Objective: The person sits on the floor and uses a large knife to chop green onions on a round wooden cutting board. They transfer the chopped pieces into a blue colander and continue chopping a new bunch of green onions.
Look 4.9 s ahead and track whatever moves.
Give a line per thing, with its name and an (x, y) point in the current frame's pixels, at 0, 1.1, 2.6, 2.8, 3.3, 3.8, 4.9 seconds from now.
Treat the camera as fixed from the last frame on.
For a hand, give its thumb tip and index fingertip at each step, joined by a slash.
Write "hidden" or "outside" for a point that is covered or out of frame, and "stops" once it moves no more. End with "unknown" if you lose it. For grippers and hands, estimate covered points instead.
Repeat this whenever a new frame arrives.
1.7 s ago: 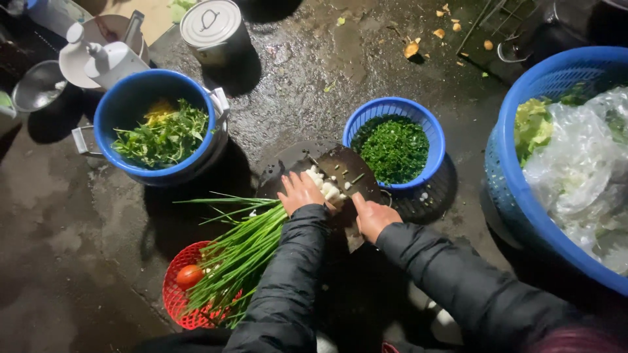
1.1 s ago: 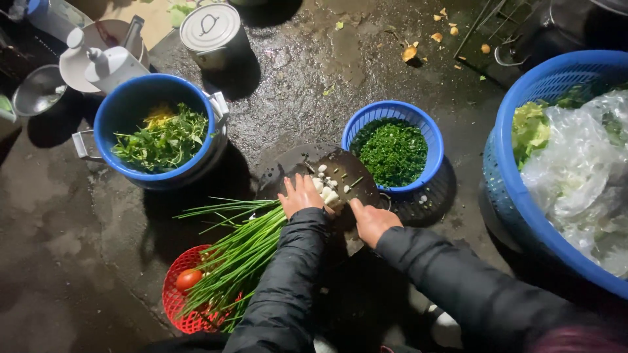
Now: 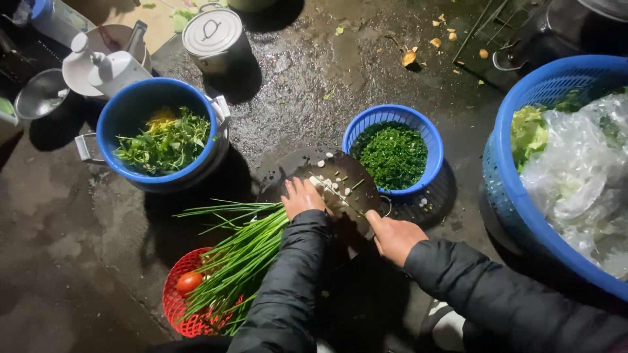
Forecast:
large kitchen knife: (347, 204) (338, 194) (344, 203) (339, 199) (350, 181) (365, 181) (339, 197)
right hand: (378, 235)/(373, 222) (360, 229)/(361, 214) (371, 235)/(371, 223) (367, 228)/(363, 211) (368, 219)/(369, 209) (384, 219)/(384, 209) (362, 236)/(363, 214)

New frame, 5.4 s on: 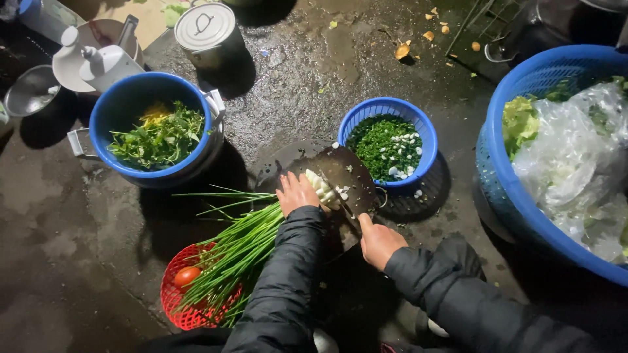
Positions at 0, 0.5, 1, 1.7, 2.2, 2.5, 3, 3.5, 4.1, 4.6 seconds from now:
large kitchen knife: (342, 202) (341, 197) (330, 189) (329, 189) (353, 173) (349, 168) (338, 195) (325, 182) (375, 162) (343, 202)
left hand: (302, 181)/(300, 175) (304, 181)/(301, 174) (306, 186)/(304, 175) (304, 182)/(302, 176) (305, 183)/(302, 173) (305, 186)/(299, 172) (309, 188)/(303, 174) (309, 192)/(304, 177) (301, 185)/(297, 176) (306, 190)/(301, 177)
right hand: (367, 237)/(364, 214) (368, 235)/(367, 214) (350, 226)/(351, 204) (356, 226)/(353, 205) (371, 205)/(372, 195) (368, 202)/(370, 192) (373, 227)/(367, 211) (353, 213)/(351, 204) (394, 201)/(396, 188) (377, 235)/(370, 213)

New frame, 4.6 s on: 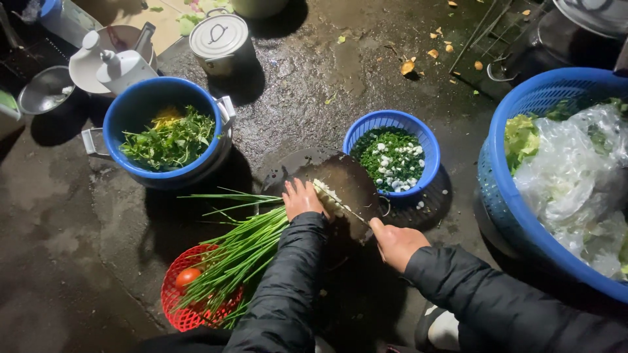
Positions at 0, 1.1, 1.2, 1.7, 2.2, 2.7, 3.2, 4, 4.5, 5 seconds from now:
large kitchen knife: (348, 209) (325, 186) (323, 186) (345, 206) (345, 203) (335, 201) (329, 192) (336, 197) (337, 203) (333, 201)
left hand: (312, 195)/(308, 183) (321, 204)/(313, 188) (320, 204)/(311, 189) (310, 189)/(309, 180) stops
right hand: (381, 242)/(375, 220) (355, 219)/(352, 211) (353, 217)/(351, 209) (369, 239)/(368, 226) (369, 238)/(367, 219) (355, 234)/(356, 219) (353, 225)/(352, 209) (359, 232)/(358, 212) (359, 241)/(358, 219) (357, 235)/(356, 214)

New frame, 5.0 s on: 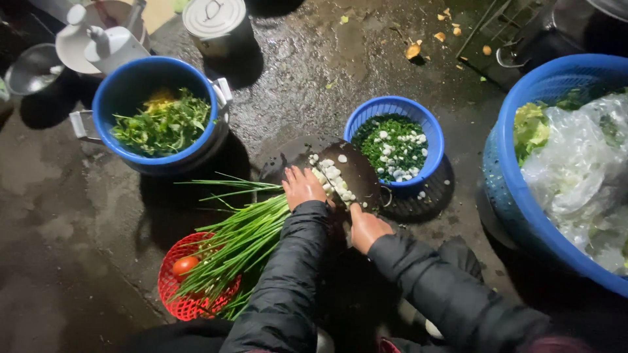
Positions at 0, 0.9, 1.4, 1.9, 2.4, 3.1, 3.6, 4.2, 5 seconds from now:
large kitchen knife: (333, 191) (370, 161) (352, 190) (346, 194) (334, 184) (350, 196) (342, 193) (362, 165) (328, 180)
left hand: (310, 175)/(307, 168) (307, 176)/(303, 167) (312, 185)/(312, 186) (312, 179)/(308, 177) (315, 183)/(313, 175) (314, 182)/(306, 175) stops
right hand: (356, 226)/(356, 204) (382, 196)/(386, 185) (379, 229)/(376, 209) (377, 225)/(373, 212) (361, 216)/(360, 207) (378, 227)/(378, 216) (369, 223)/(366, 209) (379, 202)/(382, 194) (354, 221)/(353, 202)

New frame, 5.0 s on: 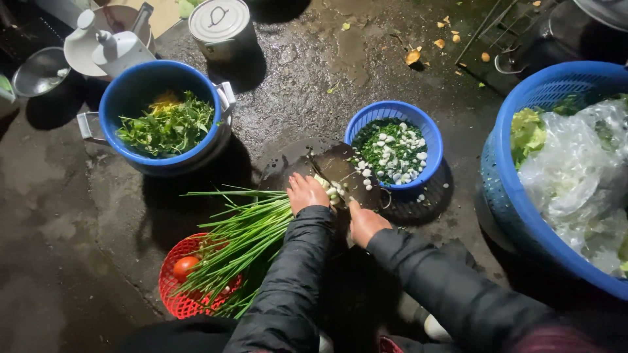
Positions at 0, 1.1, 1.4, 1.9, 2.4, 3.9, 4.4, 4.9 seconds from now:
large kitchen knife: (329, 181) (337, 192) (343, 189) (345, 199) (348, 205) (379, 183) (357, 204) (368, 193)
left hand: (308, 181)/(306, 177) (308, 179)/(305, 174) (307, 180)/(305, 174) (306, 179)/(305, 175) (309, 180)/(305, 172) (344, 180)/(342, 179) (324, 160)/(324, 155) (319, 163)/(322, 166)
right hand: (354, 222)/(353, 203) (354, 227)/(358, 207) (363, 227)/(365, 207) (360, 232)/(362, 211) (362, 233)/(366, 212) (393, 222)/(401, 205) (382, 248)/(381, 232) (385, 233)/(387, 215)

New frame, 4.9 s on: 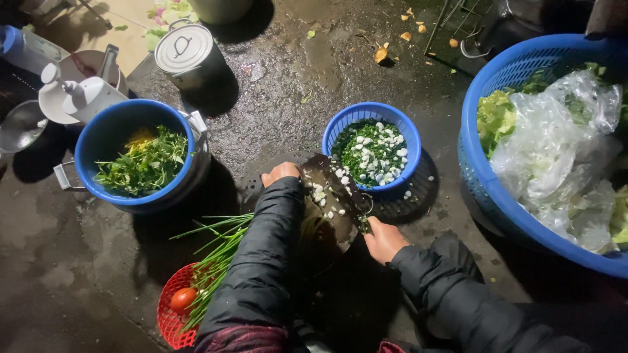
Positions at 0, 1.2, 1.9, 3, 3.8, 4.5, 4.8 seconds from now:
large kitchen knife: (345, 198) (328, 193) (330, 195) (333, 182) (313, 197) (318, 204) (303, 190)
left hand: (294, 176)/(298, 177) (297, 172)/(305, 180) (303, 176)/(299, 180) (292, 197)/(288, 193) (288, 193)/(284, 188) stops
right hand: (367, 236)/(369, 217) (355, 230)/(352, 209) (356, 231)/(357, 213) (356, 216)/(355, 202) (343, 228)/(342, 218) (346, 237)/(345, 224) (332, 217)/(331, 207)

